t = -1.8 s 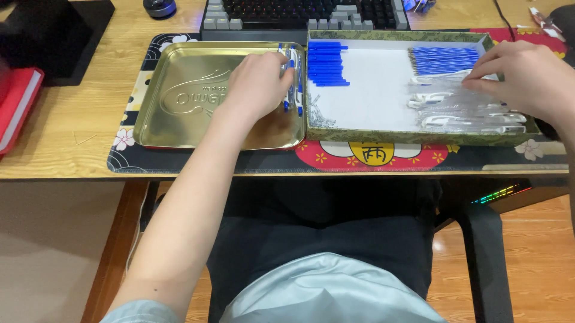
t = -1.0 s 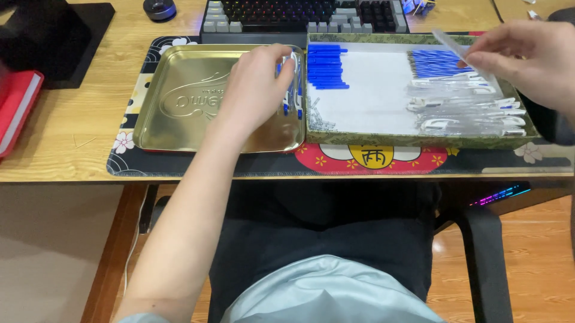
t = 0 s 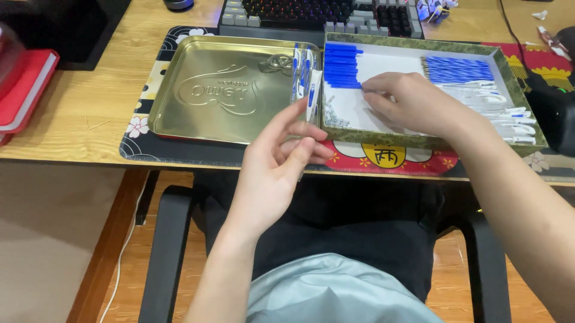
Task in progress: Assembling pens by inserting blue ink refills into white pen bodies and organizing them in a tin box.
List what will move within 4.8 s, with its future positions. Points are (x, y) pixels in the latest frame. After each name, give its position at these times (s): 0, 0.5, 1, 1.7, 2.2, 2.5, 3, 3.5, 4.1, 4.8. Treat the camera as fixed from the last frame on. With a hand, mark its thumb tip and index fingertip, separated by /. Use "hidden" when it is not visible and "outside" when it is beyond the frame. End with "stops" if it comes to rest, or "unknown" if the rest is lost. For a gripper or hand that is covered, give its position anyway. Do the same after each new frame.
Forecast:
clear pen body with white clip: (308, 117) (312, 124) (309, 134) (312, 141) (313, 141) (313, 142) (296, 138) (304, 155) stops
small metal spring: hidden hidden hidden hidden (338, 121) (341, 116) (358, 94) (328, 129) (331, 124) hidden
left hand: (312, 139)/(307, 101) (311, 145)/(315, 113) (309, 149)/(313, 124) (314, 152)/(319, 130) (315, 153)/(320, 131) (315, 153)/(318, 132) (303, 138)/(314, 120) (314, 152)/(324, 123) (315, 157)/(329, 126) (320, 154)/(330, 130)
right hand: (367, 96)/(362, 92) (363, 88)/(358, 85) (410, 66)/(408, 72) (350, 122)/(348, 124) (343, 120)/(343, 123) (347, 120)/(350, 126) (366, 100)/(364, 104) (333, 134)/(330, 131) (334, 125)/(333, 123) (437, 54)/(441, 65)

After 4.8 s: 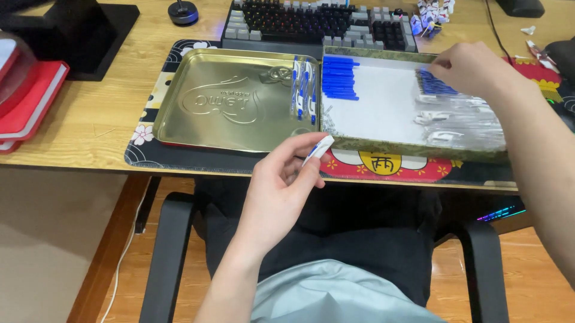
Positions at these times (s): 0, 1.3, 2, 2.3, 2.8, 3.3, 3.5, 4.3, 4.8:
clear pen body with white clip: (305, 161) (296, 172) (304, 188) (301, 181) (306, 182) (308, 183) (307, 182) (299, 179) (301, 178)
blue ink refill: (445, 76) (340, 157) (333, 177) (319, 169) hidden hidden hidden hidden hidden
blue plastic pen plunger: hidden hidden hidden hidden hidden hidden hidden (339, 60) (357, 42)
left hand: (318, 160)/(328, 138) (326, 161)/(327, 161) (348, 177)/(348, 166) (334, 166)/(335, 163) (337, 167)/(338, 166) (338, 169)/(339, 167) (336, 169)/(337, 167) (330, 166)/(331, 162) (332, 166)/(335, 161)
right hand: (430, 67)/(434, 78) (356, 157)/(339, 155) (319, 157)/(329, 164) (364, 84)/(347, 106) (500, 71)/(481, 89) (361, 102)/(357, 98) (356, 83)/(355, 78) (346, 64)/(348, 62) (357, 60)/(354, 36)

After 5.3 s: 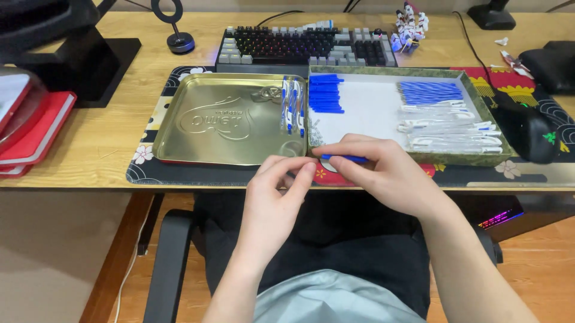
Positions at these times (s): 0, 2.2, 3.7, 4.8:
clear pen body with white clip: (285, 182) (279, 211) (289, 203) (233, 110)
blue plastic pen plunger: (344, 158) (269, 184) hidden hidden
black computer mouse: (529, 131) (529, 131) (515, 119) (517, 121)
left hand: (313, 169)/(318, 165) (270, 162)/(271, 185) (262, 156)/(269, 181) (232, 114)/(231, 114)

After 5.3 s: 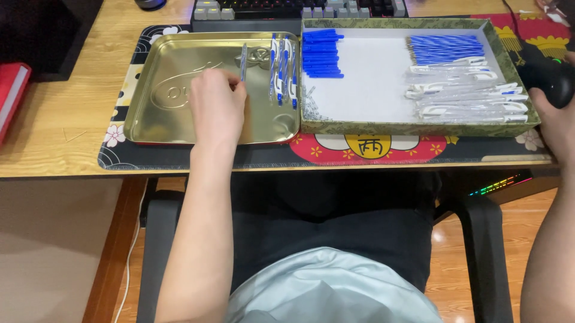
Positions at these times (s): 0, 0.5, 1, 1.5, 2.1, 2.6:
clear pen body with white clip: (243, 70) (269, 69) stops
left hand: (232, 90)/(235, 105) (266, 81)/(268, 88) (273, 79)/(268, 77) (271, 79)/(266, 81) (260, 77)/(261, 65) (251, 79)/(265, 68)

